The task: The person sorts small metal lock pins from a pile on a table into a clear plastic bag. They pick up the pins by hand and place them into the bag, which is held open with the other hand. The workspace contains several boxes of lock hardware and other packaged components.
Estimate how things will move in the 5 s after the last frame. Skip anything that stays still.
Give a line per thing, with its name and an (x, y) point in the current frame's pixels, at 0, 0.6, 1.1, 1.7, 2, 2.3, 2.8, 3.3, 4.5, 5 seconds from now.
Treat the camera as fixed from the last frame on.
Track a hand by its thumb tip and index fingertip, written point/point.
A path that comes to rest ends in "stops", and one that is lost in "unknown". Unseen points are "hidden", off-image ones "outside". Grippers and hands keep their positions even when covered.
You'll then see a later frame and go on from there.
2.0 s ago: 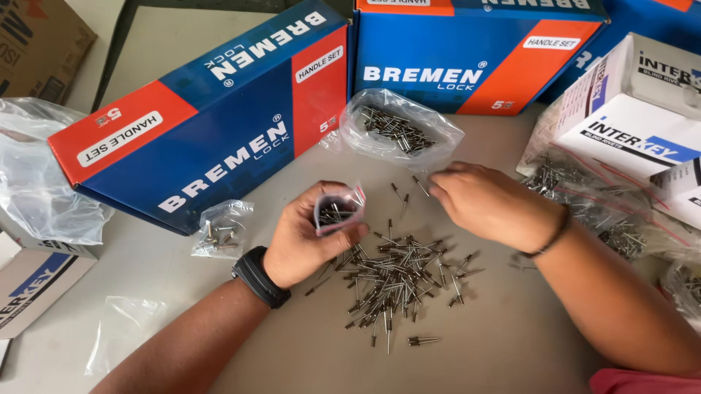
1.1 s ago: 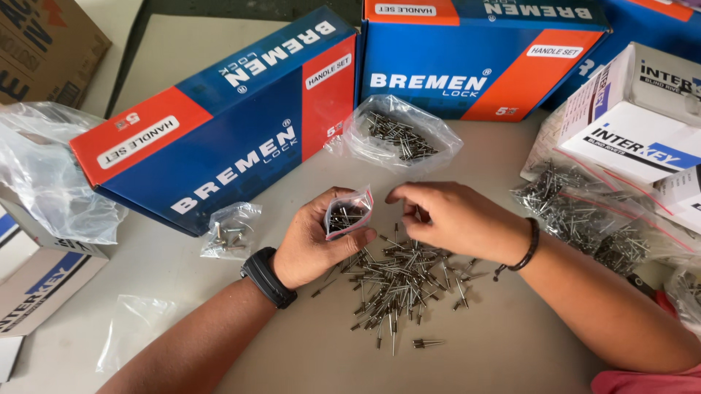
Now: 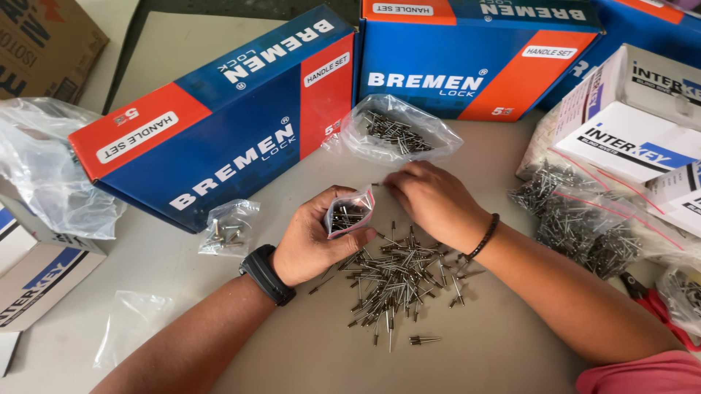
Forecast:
small zip bag of metal pins: (349, 214) (353, 220) (358, 225) (331, 207) (336, 207) (338, 206) (345, 211) (346, 211) (350, 212) (364, 219)
metal pin with dark head: (381, 184) (397, 195) (370, 208) hidden hidden hidden hidden hidden hidden hidden
metal pin with dark head: hidden hidden hidden hidden hidden (376, 251) (379, 221) (355, 190) hidden hidden
left hand: (368, 235)/(363, 208) (376, 241)/(368, 211) (378, 246)/(372, 215) (345, 196)/(349, 188) (357, 204)/(358, 195) (359, 209)/(359, 196) (373, 230)/(365, 201) (373, 232)/(364, 208) (372, 234)/(368, 206) (379, 249)/(378, 218)
right hand: (388, 191)/(388, 184) (402, 190)/(392, 187) (386, 203)/(372, 198) (390, 244)/(395, 245) (392, 238)/(392, 238) (388, 247)/(382, 247) (386, 239)/(384, 231) (354, 199)/(350, 173) (415, 280)/(414, 279) (430, 252)/(422, 246)

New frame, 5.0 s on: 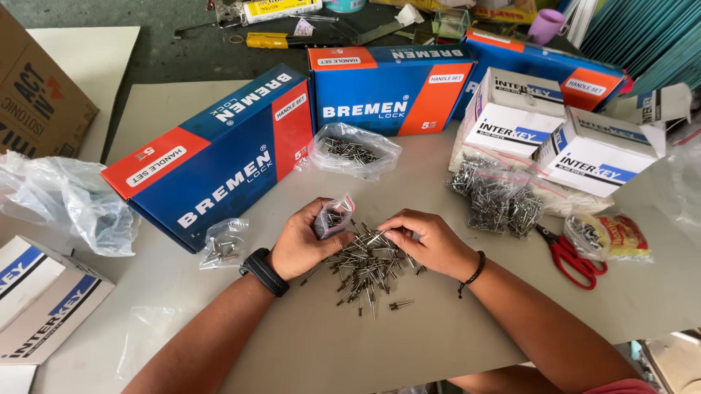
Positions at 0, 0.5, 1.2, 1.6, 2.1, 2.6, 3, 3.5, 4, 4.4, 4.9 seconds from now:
small zip bag of metal pins: (334, 219) (337, 223) (313, 215) (314, 214) (324, 215) (322, 217) (322, 216) (325, 216) (329, 218) (326, 216) (298, 217)
metal pin with dark head: (376, 235) (341, 214) hidden hidden hidden hidden hidden hidden hidden hidden hidden
metal pin with dark head: hidden hidden hidden (370, 253) (393, 223) (320, 209) hidden hidden hidden hidden hidden
metal pin with dark head: hidden hidden hidden hidden hidden hidden hidden (359, 241) (365, 170) hidden hidden
left hand: (350, 241)/(346, 217) (352, 243)/(343, 219) (322, 208)/(324, 201) (324, 209)/(326, 203) (335, 225)/(333, 213) (345, 233)/(333, 212) (344, 233)/(334, 212) (344, 233)/(335, 213) (344, 237)/(336, 215) (343, 231)/(335, 212) (294, 204)/(305, 192)
right hand: (389, 234)/(382, 231) (361, 212)/(345, 204) (373, 253)/(369, 249) (373, 253)/(368, 249) (386, 231)/(381, 224) (328, 209)/(322, 203) (369, 255)/(370, 230) (363, 240)/(358, 242) (368, 171)/(362, 163) (353, 208)/(346, 204) (356, 273)/(353, 258)

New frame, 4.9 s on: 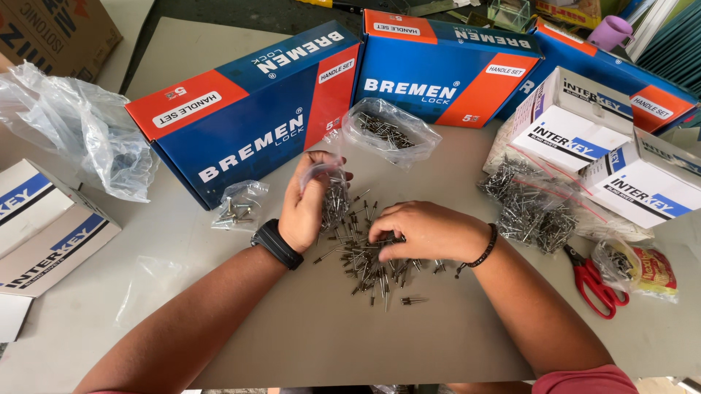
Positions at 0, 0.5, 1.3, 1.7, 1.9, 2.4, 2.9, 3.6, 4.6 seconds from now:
small zip bag of metal pins: (328, 188) (338, 185) (348, 191) (352, 195) (353, 195) (349, 192) (351, 193) (330, 188) (349, 190)
metal pin with dark head: hidden hidden (384, 197) (363, 178) hidden hidden hidden hidden hidden
left hand: (327, 174)/(340, 163) (364, 197)/(351, 169) (370, 211)/(363, 179) (375, 218)/(367, 180) (375, 218)/(366, 179) (373, 215)/(365, 178) (373, 218)/(367, 180) (354, 182)/(338, 155) (372, 211)/(361, 170)
right hand: (379, 258)/(377, 242) (385, 238)/(387, 239) (394, 187)/(387, 177) (374, 178)/(367, 167) (407, 156)/(398, 146) (371, 235)/(373, 232) (396, 172)/(390, 166) (358, 277)/(347, 253) (389, 171)/(386, 158)

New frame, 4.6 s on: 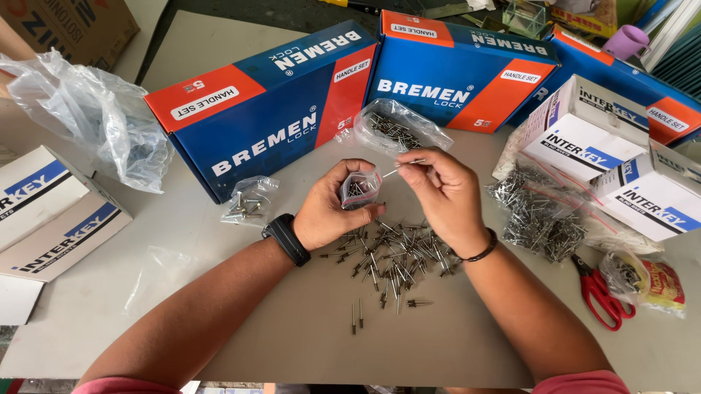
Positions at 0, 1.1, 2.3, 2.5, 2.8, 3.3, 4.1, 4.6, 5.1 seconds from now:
small zip bag of metal pins: (360, 189) (310, 153) (336, 171) (340, 167) (353, 170) (354, 170) (368, 129) (298, 232) (342, 279)
pile of loose metal pins: (401, 253) (400, 244) (408, 258) (406, 253) (404, 253) (414, 262) (411, 268) (411, 268) (406, 274)
empty clear zip bag: (156, 277) (156, 277) (156, 277) (156, 277) (156, 277) (156, 277) (275, 274) (244, 282) (244, 282)
left hand: (383, 211)/(373, 170) (341, 149)/(324, 127) (360, 177)/(351, 170) (364, 170)/(356, 166) (370, 169)/(366, 165) (379, 157)/(374, 154) (395, 107)/(388, 108) (320, 222)/(317, 211) (364, 288)/(342, 271)
right hand: (402, 171)/(399, 158) (303, 270)/(301, 255) (434, 278)/(424, 235) (461, 304)/(477, 240) (427, 276)/(439, 218) (326, 334)/(326, 306) (303, 308)/(305, 283) (341, 239)/(338, 222) (391, 310)/(387, 261)

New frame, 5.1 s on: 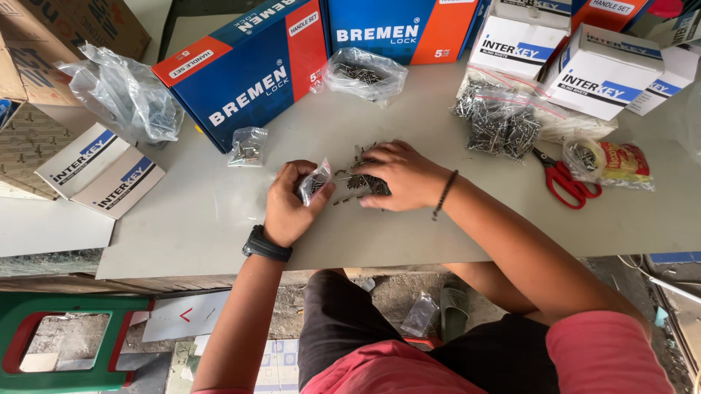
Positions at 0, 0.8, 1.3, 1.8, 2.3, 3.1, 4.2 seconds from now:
small zip bag of metal pins: (314, 183) (335, 149) (340, 144) (345, 145) (343, 142) (339, 135) (343, 136)
metal pin with dark head: hidden hidden hidden (384, 165) (348, 134) hidden hidden
left hand: (332, 187)/(314, 177) (343, 173)/(333, 146) (346, 162)/(345, 139) (358, 163)/(351, 130) (361, 157)/(349, 125) (355, 147)/(344, 124) (356, 147)/(348, 122)
right hand: (357, 203)/(356, 172) (387, 176)/(385, 169) (387, 183)/(389, 154) (393, 164)/(391, 161) (363, 132)/(355, 126) (369, 156)/(369, 154) (381, 116)/(373, 107)

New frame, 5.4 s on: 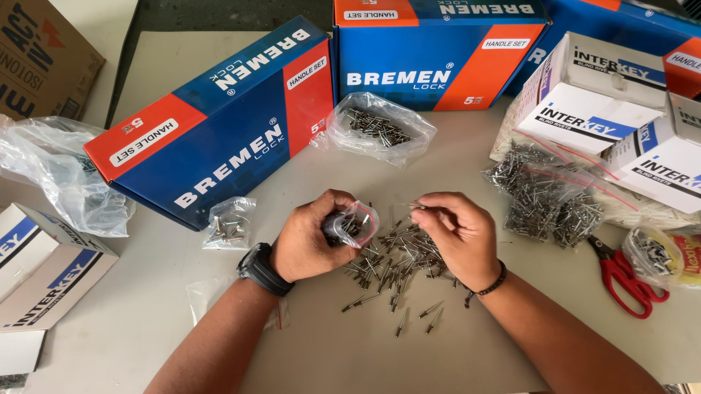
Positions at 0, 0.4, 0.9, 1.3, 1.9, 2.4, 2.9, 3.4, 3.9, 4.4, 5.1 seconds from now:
small zip bag of metal pins: (350, 225) (362, 242) (357, 229) (334, 217) (349, 229) (363, 246) (363, 245) (361, 243) (309, 198) (320, 208) (408, 199)
metal pin with dark head: (413, 206) (375, 225) hidden hidden hidden hidden hidden hidden hidden hidden hidden
metal pin with dark head: hidden hidden hidden hidden hidden (386, 232) (392, 245) (384, 233) hidden hidden hidden
left hand: (364, 245)/(355, 212) (378, 263)/(369, 222) (373, 242)/(366, 211) (348, 222)/(338, 206) (371, 249)/(351, 203) (381, 262)/(366, 206) (380, 262)/(363, 201) (380, 259)/(362, 194) (328, 205)/(306, 162) (321, 225)/(320, 170) (304, 202)/(288, 145)
right hand: (417, 217)/(420, 204) (386, 238)/(385, 224) (376, 286)/(380, 238) (381, 260)/(383, 256) (402, 214)/(396, 205) (405, 231)/(411, 225) (400, 250)/(408, 243) (405, 243)/(394, 234) (387, 230)/(384, 205) (394, 217)/(390, 192) (418, 189)/(430, 181)

